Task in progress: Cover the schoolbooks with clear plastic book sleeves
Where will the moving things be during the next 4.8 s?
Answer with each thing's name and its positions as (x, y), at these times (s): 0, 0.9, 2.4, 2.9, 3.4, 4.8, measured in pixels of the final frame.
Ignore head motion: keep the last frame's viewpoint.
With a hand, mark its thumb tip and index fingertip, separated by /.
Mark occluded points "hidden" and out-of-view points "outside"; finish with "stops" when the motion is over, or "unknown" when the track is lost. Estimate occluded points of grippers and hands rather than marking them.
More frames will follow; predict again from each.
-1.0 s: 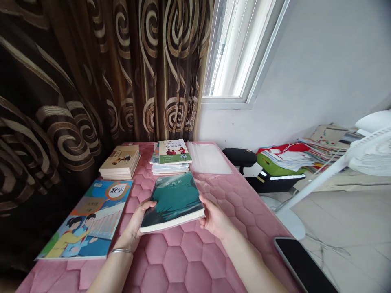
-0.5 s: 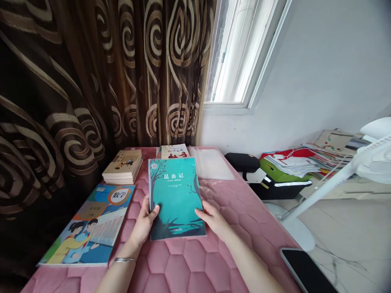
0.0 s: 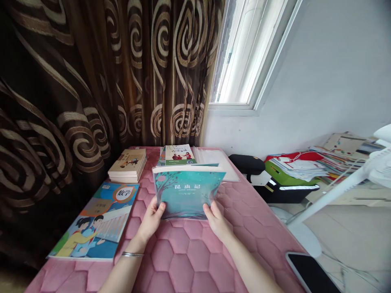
teal book: (187, 192) (167, 209) (102, 220) (105, 219) (104, 215) (104, 215)
left hand: (164, 202)/(167, 193) (143, 206)/(143, 209) (74, 220)/(74, 227) (74, 220)/(73, 225) (96, 215)/(96, 209) (179, 205)/(176, 198)
right hand: (205, 203)/(203, 196) (187, 216)/(186, 213) (121, 222)/(127, 214) (122, 223)/(128, 214) (138, 231)/(133, 228) (215, 173)/(212, 171)

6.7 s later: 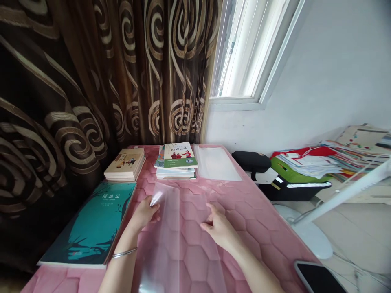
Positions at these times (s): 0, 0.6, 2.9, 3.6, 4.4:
clear plastic book sleeve: (180, 238) (195, 232) (182, 220) (181, 224) hidden
left hand: (162, 204)/(157, 204) (142, 201)/(142, 192) (174, 225)/(172, 207) (173, 225)/(171, 207) unknown
right hand: (208, 220)/(208, 202) (229, 212)/(229, 204) (191, 159)/(192, 161) (191, 157)/(192, 157) unknown

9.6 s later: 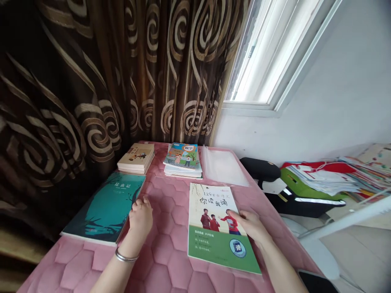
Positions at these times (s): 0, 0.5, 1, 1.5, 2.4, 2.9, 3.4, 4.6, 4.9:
clear plastic book sleeve: (185, 220) (185, 220) (184, 220) (186, 198) (191, 188) (189, 191) stops
white and green book with red figures: (218, 223) (217, 226) (215, 229) (192, 239) (183, 225) (186, 224) (187, 226) (189, 231) (188, 230)
left hand: (147, 206)/(144, 199) (146, 195)/(148, 195) (147, 190)/(150, 190) (165, 163)/(168, 165) (190, 188)/(192, 184) (192, 256)/(200, 236) (194, 254)/(202, 241) (201, 264)/(201, 248) (200, 263)/(201, 248)

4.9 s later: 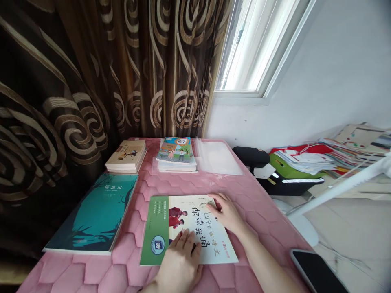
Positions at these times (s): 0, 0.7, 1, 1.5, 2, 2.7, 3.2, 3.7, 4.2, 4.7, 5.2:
left hand: (200, 260)/(201, 244) (201, 257)/(203, 244) (185, 231)/(186, 223) (157, 201)/(159, 202) (156, 202)/(156, 202) (157, 206)/(156, 207) (157, 206)/(156, 206) (153, 192)/(159, 203) (165, 203)/(161, 209) (172, 204)/(169, 213) (177, 210)/(171, 215)
right hand: (209, 203)/(207, 196) (215, 196)/(216, 200) (219, 196)/(222, 198) (217, 202)/(224, 210) (217, 201)/(223, 210) (199, 235)/(195, 219) (183, 267)/(175, 244) (196, 211)/(197, 222) (191, 210)/(200, 217) (189, 225)/(193, 226) (189, 235)/(190, 232)

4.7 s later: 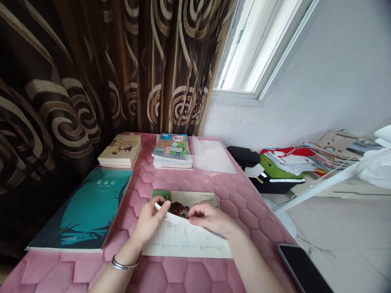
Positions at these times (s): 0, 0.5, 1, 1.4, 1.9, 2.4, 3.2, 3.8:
right hand: (185, 221)/(189, 223) (185, 231)/(185, 229) (184, 245)/(184, 235) (188, 253)/(186, 236) (191, 254)/(188, 237) (193, 252)/(188, 237) (196, 247)/(191, 238) (197, 238)/(195, 235)

